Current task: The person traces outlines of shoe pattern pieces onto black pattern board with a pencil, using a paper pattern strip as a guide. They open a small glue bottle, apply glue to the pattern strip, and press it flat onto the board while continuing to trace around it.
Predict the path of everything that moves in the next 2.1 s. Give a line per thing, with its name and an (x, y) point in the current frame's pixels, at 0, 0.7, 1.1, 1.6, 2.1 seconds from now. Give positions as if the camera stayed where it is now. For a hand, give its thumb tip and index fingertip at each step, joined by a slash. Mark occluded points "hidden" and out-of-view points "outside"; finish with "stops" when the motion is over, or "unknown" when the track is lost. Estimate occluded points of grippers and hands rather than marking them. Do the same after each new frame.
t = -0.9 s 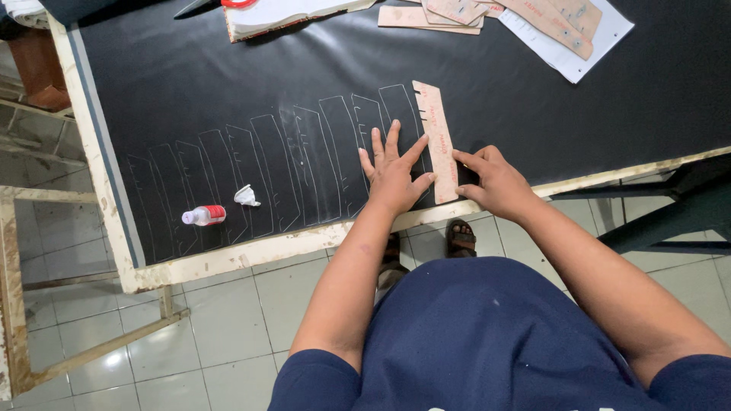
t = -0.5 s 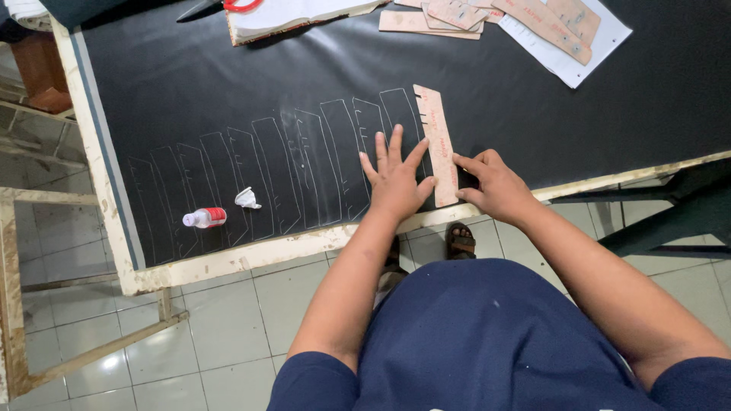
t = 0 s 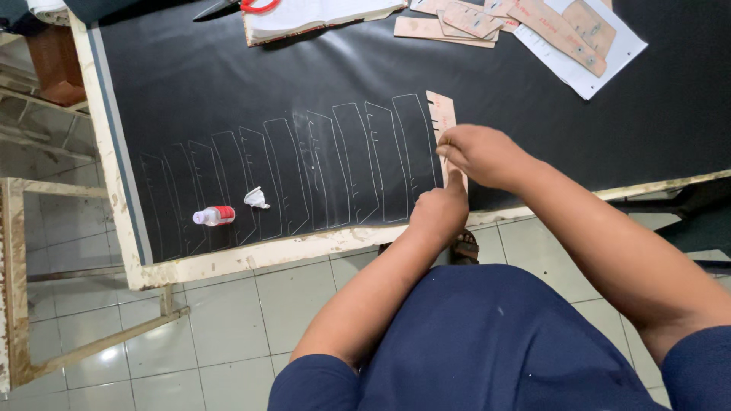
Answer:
thin marking pencil: (441, 150) (444, 121) (440, 108) (435, 91) (433, 80)
left hand: (455, 198)/(447, 164) (460, 185)/(458, 168) (458, 184)/(458, 174) (451, 184)/(458, 174) (449, 185)/(458, 173)
right hand: (441, 151)/(442, 148) (442, 120)/(446, 119) (438, 110)/(441, 109) (435, 93)/(437, 92) (428, 81)/(430, 80)

